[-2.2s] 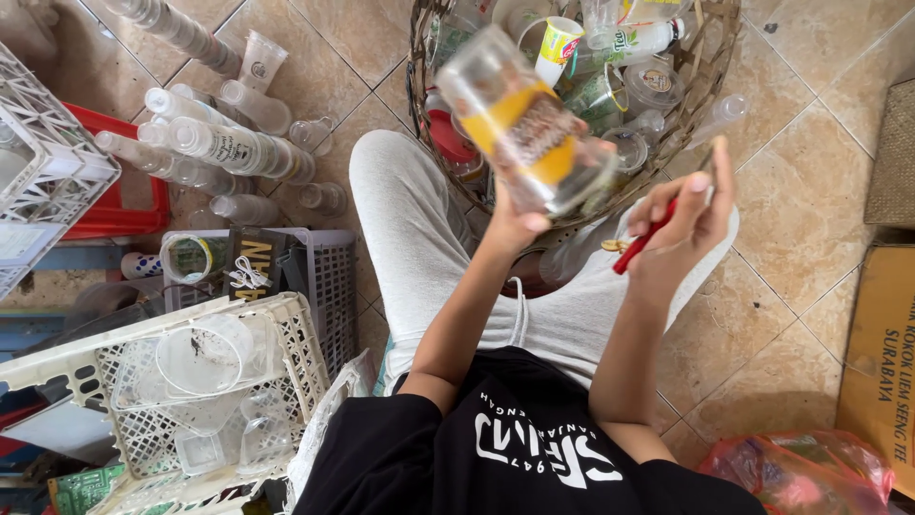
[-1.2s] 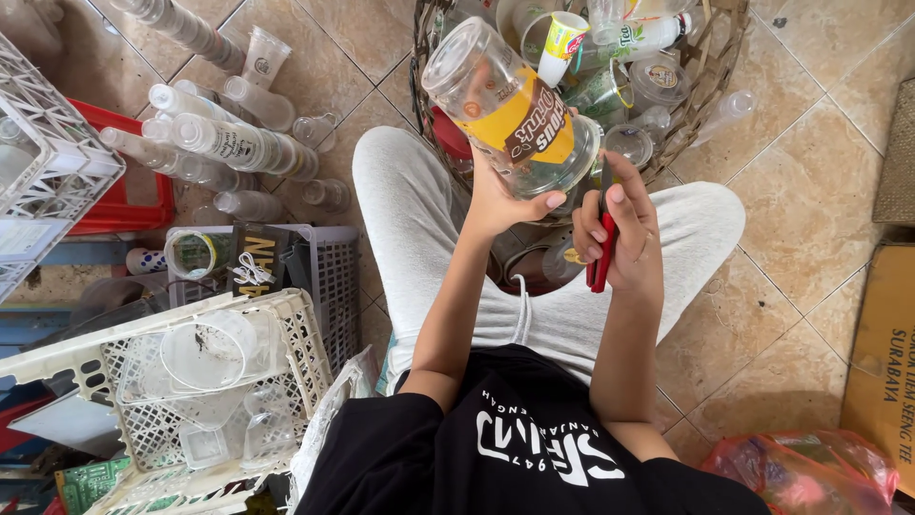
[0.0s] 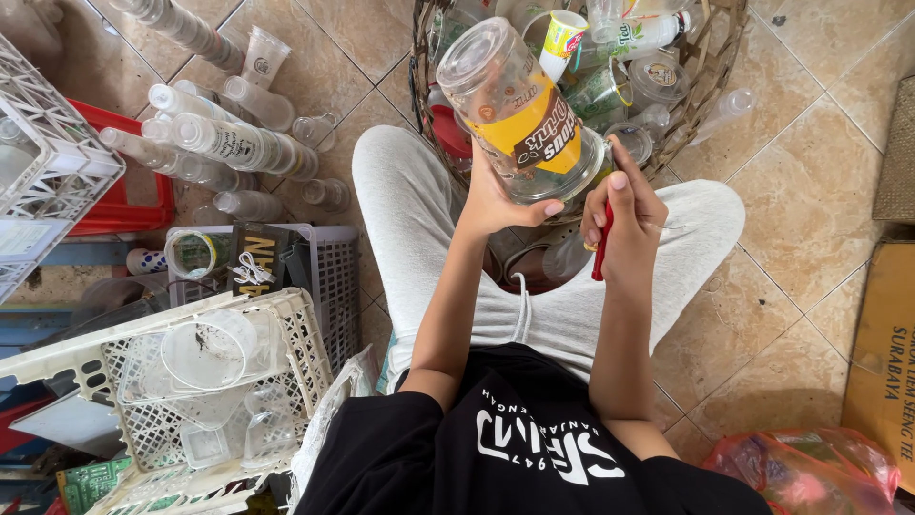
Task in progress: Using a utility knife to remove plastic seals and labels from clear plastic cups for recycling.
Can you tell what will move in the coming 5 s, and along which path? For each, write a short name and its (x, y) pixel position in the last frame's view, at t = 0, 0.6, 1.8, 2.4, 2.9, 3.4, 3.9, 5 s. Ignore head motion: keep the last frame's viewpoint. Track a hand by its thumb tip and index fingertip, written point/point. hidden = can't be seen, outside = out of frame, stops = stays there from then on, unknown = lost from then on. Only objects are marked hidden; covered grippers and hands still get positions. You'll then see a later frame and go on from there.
clear plastic cup with yellow and brown print: (520, 114) (438, 99) (443, 96) (446, 97) (455, 96) (494, 93) (513, 102) (522, 119)
red utility knife: (605, 222) (625, 208) (590, 207) (567, 203) (570, 193) (625, 191) (606, 216) (619, 183)
left hand: (555, 205)/(507, 105) (481, 196)/(453, 109) (476, 185)/(450, 106) (480, 185)/(450, 103) (482, 184)/(457, 97) (457, 133)/(523, 87) (481, 155)/(543, 100) (461, 125)/(541, 79)
right hand: (622, 173)/(609, 139) (628, 152)/(628, 125) (530, 205)/(543, 176) (546, 184)/(537, 191) (544, 172)/(552, 176) (618, 139)/(616, 98) (589, 171)/(586, 129) (603, 168)/(609, 129)

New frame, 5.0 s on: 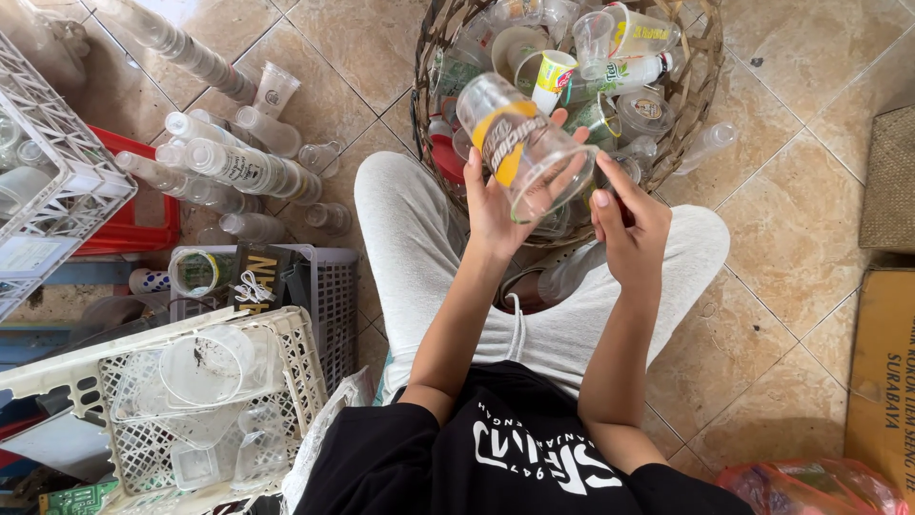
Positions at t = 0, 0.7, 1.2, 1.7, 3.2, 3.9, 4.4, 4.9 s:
clear plastic cup with yellow and brown print: (523, 145) (539, 177) (530, 173) (528, 177) (598, 143) (589, 135) (574, 149) (547, 139)
red utility knife: (615, 205) (617, 224) (619, 226) (616, 217) (653, 206) (629, 198) (709, 194) (629, 197)
left hand: (466, 149)/(541, 108) (524, 156)/(539, 137) (550, 179)/(518, 132) (552, 179)/(504, 139) (440, 157)/(460, 103) (580, 186)/(580, 164) (570, 183)/(564, 172) (507, 146)/(499, 129)
right hand: (599, 191)/(604, 154) (597, 204)/(604, 179) (600, 206)/(612, 178) (595, 195)/(616, 164) (644, 196)/(664, 162) (612, 186)/(630, 157) (713, 179)/(743, 149) (620, 186)/(626, 152)

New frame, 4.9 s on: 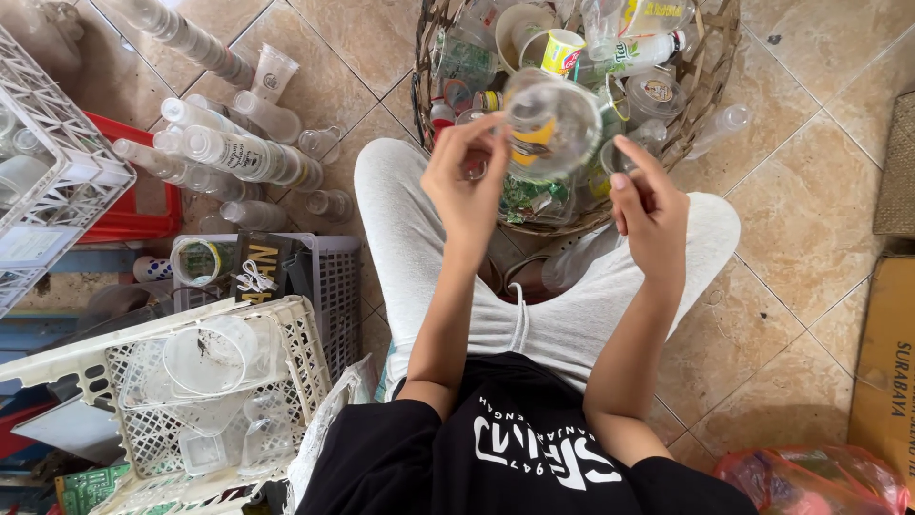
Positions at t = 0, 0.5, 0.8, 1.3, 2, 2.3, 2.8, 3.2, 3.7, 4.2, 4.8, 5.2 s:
clear plastic cup with yellow and brown print: (548, 126) (504, 114) (525, 123) (546, 137) (585, 152) (574, 157) (577, 153) (570, 166) (612, 162) (608, 155) (583, 150) (600, 140)
red utility knife: (632, 186) (595, 193) (593, 193) (632, 206) (653, 194) (637, 196) (630, 202) (610, 205) (678, 209) (679, 208) (656, 215) (667, 220)
left hand: (506, 134)/(498, 116) (469, 121)/(458, 107) (492, 125)/(481, 111) (514, 136)/(507, 115) (563, 157)/(561, 131) (555, 154)/(550, 134) (534, 160)/(544, 145) (521, 164)/(530, 140) (551, 158)/(545, 135) (559, 165)/(559, 145) (583, 183)/(585, 163) (576, 178)/(574, 159)
right hand: (623, 174)/(630, 139) (571, 186)/(569, 183) (567, 190)/(569, 191) (613, 158)/(610, 154) (620, 162)/(630, 161) (600, 169)/(612, 167) (593, 174)/(608, 174) (578, 179)/(593, 182) (651, 164)/(660, 165) (652, 173)/(667, 167) (614, 174)/(634, 172) (630, 170)/(648, 183)

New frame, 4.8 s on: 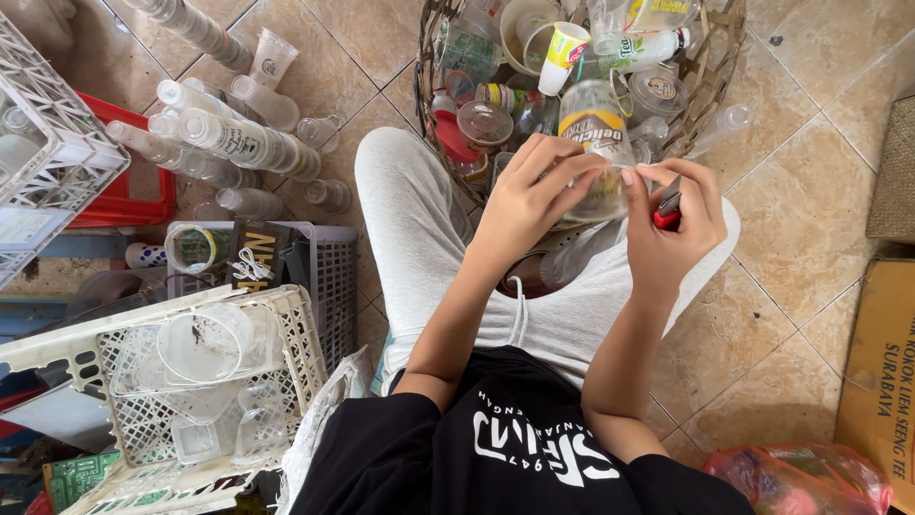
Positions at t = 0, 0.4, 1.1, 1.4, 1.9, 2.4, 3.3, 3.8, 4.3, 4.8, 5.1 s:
clear plastic cup with yellow and brown print: (595, 145) (612, 135) (607, 127) (613, 131) (603, 129) (605, 129) (606, 141) (620, 143) (622, 132) (610, 110) (604, 124)
red utility knife: (666, 212) (677, 218) (626, 197) (634, 195) (631, 193) (632, 196) (649, 193) (676, 194) (695, 186) (680, 212) (683, 209)
left hand: (595, 178)/(598, 157) (586, 173)/(586, 153) (602, 181)/(598, 156) (609, 185)/(609, 156) (602, 182)/(602, 156) (601, 183)/(605, 159) (618, 193)/(620, 166) (625, 201)/(630, 177) (617, 193)/(619, 171) (607, 187)/(612, 172) (616, 193)/(621, 173)
right hand: (625, 170)/(645, 168) (641, 166)/(660, 180) (611, 183)/(669, 138) (621, 179)/(684, 136) (617, 177)/(667, 138) (617, 185)/(661, 140) (629, 178)/(681, 135) (676, 179)/(721, 141) (694, 176)/(736, 140) (652, 175)/(667, 174) (668, 168)/(675, 166)

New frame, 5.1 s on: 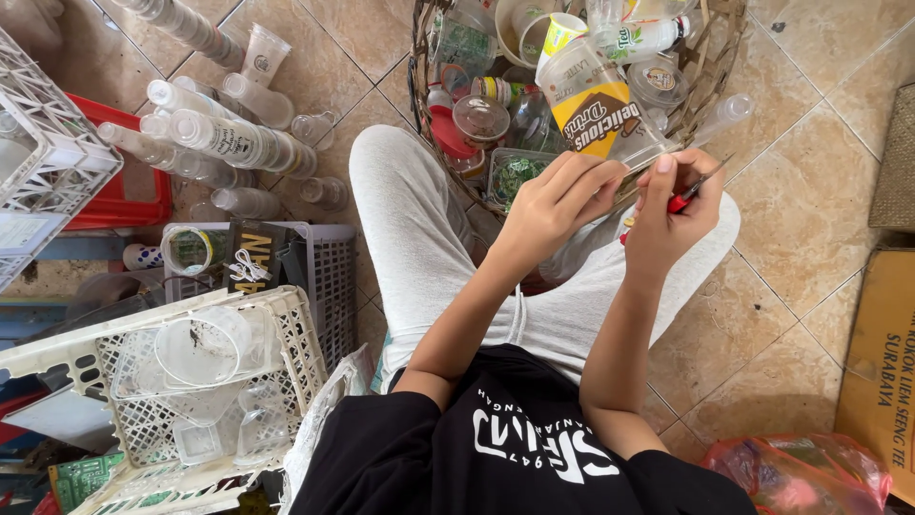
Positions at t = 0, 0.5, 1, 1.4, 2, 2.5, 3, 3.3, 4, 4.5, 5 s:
clear plastic cup with yellow and brown print: (599, 114) (498, 72) (513, 75) (545, 87) (588, 142) (588, 142) (600, 152) (602, 157) (608, 148) (558, 137) (547, 143)
red utility knife: (681, 200) (645, 175) (595, 180) (624, 197) (655, 208) (667, 207) (680, 211) (680, 212) (692, 236) (642, 225) (607, 234)
left hand: (612, 185)/(616, 165) (501, 118)/(490, 103) (511, 123)/(504, 106) (535, 137)/(529, 117) (584, 187)/(587, 164) (593, 190)/(595, 172) (620, 206)/(623, 186) (631, 220)/(636, 197) (583, 173)/(609, 147) (578, 177)/(589, 121) (580, 183)/(557, 92)
right hand: (665, 158)/(672, 157) (609, 167)/(614, 167) (577, 174)/(573, 175) (594, 159)/(591, 166) (611, 168)/(637, 156) (634, 161)/(643, 169) (675, 176)/(667, 177) (683, 186)/(675, 182) (699, 194)/(690, 204) (598, 206)/(659, 196) (627, 224)/(661, 188)

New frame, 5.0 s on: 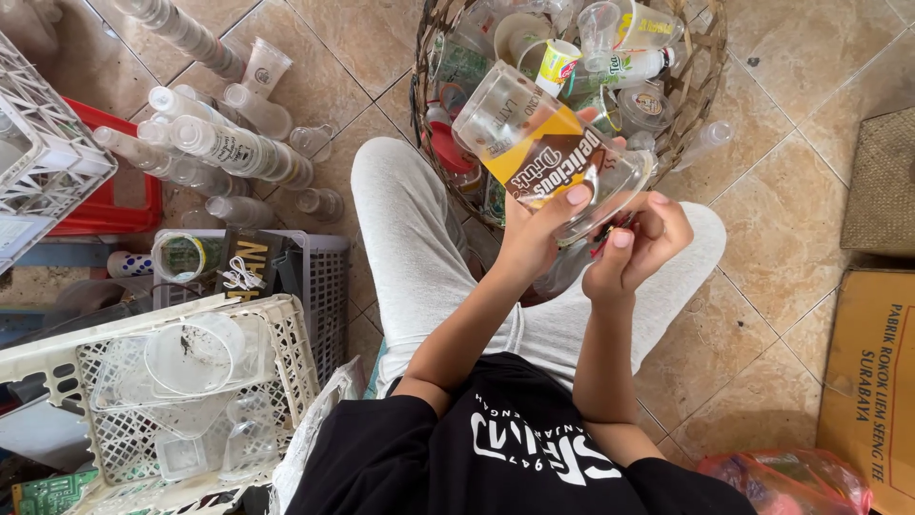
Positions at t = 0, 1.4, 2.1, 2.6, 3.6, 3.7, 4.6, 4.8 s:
clear plastic cup with yellow and brown print: (550, 153) (672, 147) (655, 147) (647, 148) (726, 145) (727, 145) (728, 147) (699, 148)
red utility knife: (606, 242) (709, 251) (697, 250) (687, 249) (651, 254) (652, 256) (645, 261) (638, 252)
left hand: (582, 191)/(560, 105) (471, 138)/(563, 89) (536, 171)/(562, 159) (560, 190)/(526, 201) (524, 152)/(576, 141) (522, 154)/(576, 147) (605, 217)/(597, 126) (640, 269)/(605, 126)
right hand: (625, 232)/(658, 198) (698, 218)/(742, 193) (686, 217)/(733, 198) (675, 217)/(721, 198) (744, 210)/(711, 209) (746, 210)/(713, 203) (739, 209)/(705, 208) (727, 212)/(703, 198)

